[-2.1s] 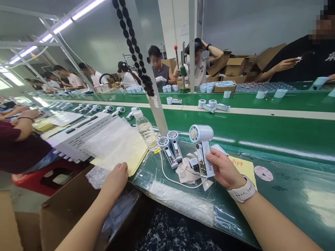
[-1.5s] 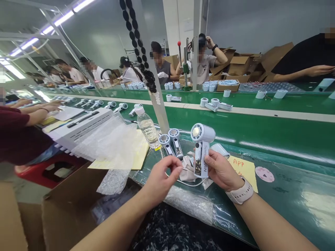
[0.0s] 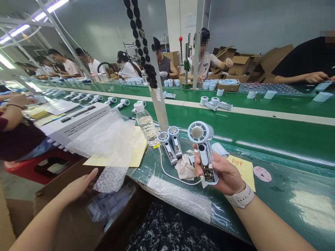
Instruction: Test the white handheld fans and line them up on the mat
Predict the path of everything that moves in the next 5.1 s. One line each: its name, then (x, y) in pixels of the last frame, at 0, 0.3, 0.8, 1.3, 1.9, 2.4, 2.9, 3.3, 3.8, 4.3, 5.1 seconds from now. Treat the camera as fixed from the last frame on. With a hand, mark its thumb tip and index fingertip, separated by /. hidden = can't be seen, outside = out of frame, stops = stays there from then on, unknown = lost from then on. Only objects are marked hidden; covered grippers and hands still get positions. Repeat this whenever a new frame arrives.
white handheld fan: (203, 150) (201, 150) (198, 151) (177, 170) (178, 167) (180, 156) (177, 188) (164, 209) (113, 187) (116, 194) hidden
bubble wrap bag: (110, 178) (107, 163) (161, 169) (159, 156) (166, 162) (174, 147) (172, 202) (168, 222) (99, 203) (109, 199) (105, 209)
right hand: (212, 164)/(198, 152) (208, 164)/(197, 151) (199, 166)/(195, 158) (187, 187)/(178, 167) (191, 179)/(179, 169) (184, 175)/(186, 173) (194, 220)/(178, 204) (217, 221)/(186, 198) (197, 195)/(180, 183) (189, 202)/(176, 190) (185, 204)/(175, 192)

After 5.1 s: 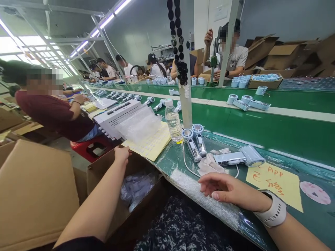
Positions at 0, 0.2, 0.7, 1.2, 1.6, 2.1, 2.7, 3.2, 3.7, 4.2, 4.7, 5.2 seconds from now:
white handheld fan: (240, 158) (240, 158) (240, 158) (232, 146) (212, 140) (225, 142) (229, 138) (232, 125) (229, 119) (228, 119) (222, 117) (226, 116)
white handheld fan: (199, 139) (199, 139) (199, 139) (199, 139) (199, 139) (215, 138) (233, 152) (235, 133) (215, 120) (216, 120) (208, 119) (213, 119)
white charging cable: (187, 168) (187, 168) (187, 168) (212, 181) (209, 181) (215, 191) (216, 204) (215, 204) (215, 191) stops
left hand: (130, 142)/(128, 143) (132, 140)/(129, 141) (170, 144)/(173, 139) (225, 156)/(222, 150) (210, 149)/(203, 142) (220, 148)/(214, 141) (228, 161)/(223, 152) (237, 146)/(230, 138) (205, 114)/(219, 129) (204, 117)/(220, 132) (197, 115)/(216, 129) (201, 119)/(220, 131)
right hand: (210, 198)/(198, 186) (209, 200)/(198, 187) (207, 204)/(196, 194) (227, 165)/(229, 174) (230, 160)/(230, 159) (229, 173)/(228, 173) (219, 174)/(209, 172) (215, 174)/(214, 176) (220, 152)/(221, 165) (222, 151)/(220, 163) (221, 152)/(220, 164) (229, 148)/(227, 163)

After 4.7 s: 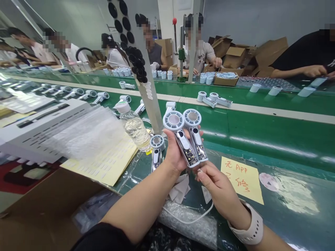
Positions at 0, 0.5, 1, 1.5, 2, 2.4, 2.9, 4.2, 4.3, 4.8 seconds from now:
white handheld fan: (195, 132) (200, 132) (216, 138) (229, 143) (231, 144) (230, 154) (226, 154) (225, 152) (222, 151) (232, 152)
white handheld fan: (179, 135) (184, 139) (202, 144) (202, 132) (198, 131) (197, 131) (201, 133) (194, 129) (191, 130) (194, 130)
white charging cable: (198, 219) (196, 216) (195, 207) stops
left hand: (165, 128)/(189, 141) (169, 136)/(194, 146) (199, 148)/(206, 146) (209, 149)/(204, 133) (208, 150)/(202, 136) (206, 146)/(202, 132) (205, 145)/(202, 134) (199, 142)/(192, 134) stops
right hand: (197, 170)/(197, 181) (205, 163)/(204, 179) (219, 155)/(213, 149) (229, 151)/(219, 146) (234, 155)/(219, 152) (233, 149)/(217, 151) (224, 162)/(215, 155) (211, 167)/(211, 163) (211, 166)/(211, 161) (213, 172)/(212, 157)

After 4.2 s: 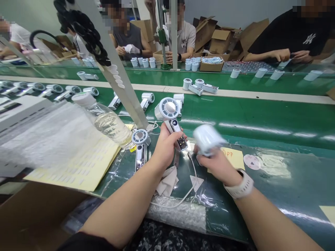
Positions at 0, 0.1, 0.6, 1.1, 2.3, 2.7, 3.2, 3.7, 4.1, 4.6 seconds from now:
white handheld fan: (208, 142) (205, 141) (213, 141) (218, 142) (209, 136) (209, 134) (213, 133) (206, 141) (217, 143) (207, 137)
white handheld fan: (171, 121) (168, 123) (171, 121) (173, 128) (157, 125) (159, 125) (167, 125) (175, 116) (177, 123) (179, 126)
left hand: (181, 134)/(175, 127) (181, 133)/(174, 127) (182, 134)/(175, 128) (183, 129)/(184, 132) (157, 113)/(166, 125) (160, 112)/(168, 123) (171, 116)/(175, 125) (184, 126)/(181, 118) (186, 132)/(183, 124) (191, 142)/(186, 126)
right hand: (196, 159)/(196, 155) (196, 158)/(196, 153) (197, 164)/(196, 149) (206, 153)/(199, 143) (212, 142)/(214, 127) (214, 137)/(216, 127) (219, 129)/(229, 122) (200, 137)/(209, 128) (214, 132)/(213, 134) (205, 148)/(209, 119)

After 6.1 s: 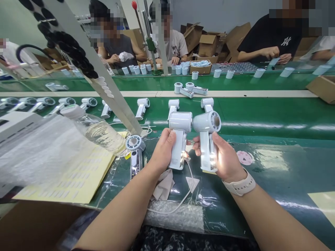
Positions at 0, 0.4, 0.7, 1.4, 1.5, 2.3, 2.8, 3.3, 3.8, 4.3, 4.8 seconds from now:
white handheld fan: (207, 138) (212, 137) (213, 141) (217, 135) (216, 137) (210, 140) (218, 151) (282, 189) (210, 141) (200, 137) hidden
white handheld fan: (179, 137) (185, 137) (183, 141) (188, 136) (189, 137) (187, 137) (186, 158) (145, 139) (173, 146) (180, 134) hidden
left hand: (180, 132)/(177, 134) (181, 141)/(179, 130) (187, 149)/(188, 142) (189, 144)/(190, 130) (187, 144)/(189, 130) (187, 136)/(186, 136) (192, 153)/(197, 144) (170, 144)/(169, 135) (174, 135)/(185, 136) (196, 143)/(190, 130) (192, 138)/(188, 138)
right hand: (210, 130)/(202, 136) (217, 131)/(207, 132) (215, 134)/(207, 139) (226, 131)/(216, 126) (223, 131)/(216, 124) (210, 135)/(202, 132) (200, 162)/(208, 137) (248, 134)/(244, 137) (200, 140)/(204, 129) (191, 158)/(207, 117) unknown

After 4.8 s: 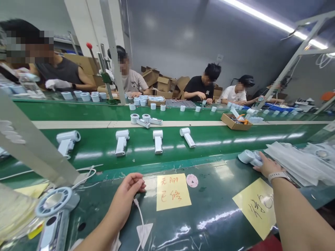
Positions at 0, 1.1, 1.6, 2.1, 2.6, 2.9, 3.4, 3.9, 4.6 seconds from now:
white charging cable: (142, 227) (142, 227) (142, 227) outside outside outside outside outside outside
white handheld fan: (158, 140) (157, 151) (123, 179) (116, 180) (117, 181) (114, 182) (109, 182) (107, 186) (146, 182)
white handheld fan: (187, 137) (167, 147) (128, 166) (125, 172) (128, 173) (127, 173) (123, 172) (119, 172) (144, 157)
left hand: (145, 177)/(142, 178) (136, 177)/(141, 179) (105, 172)/(127, 177) (85, 178)/(119, 179) (81, 178)/(119, 181) (77, 181)/(116, 184) (71, 182)/(112, 184) (63, 195)/(112, 189) (129, 193)/(139, 180)

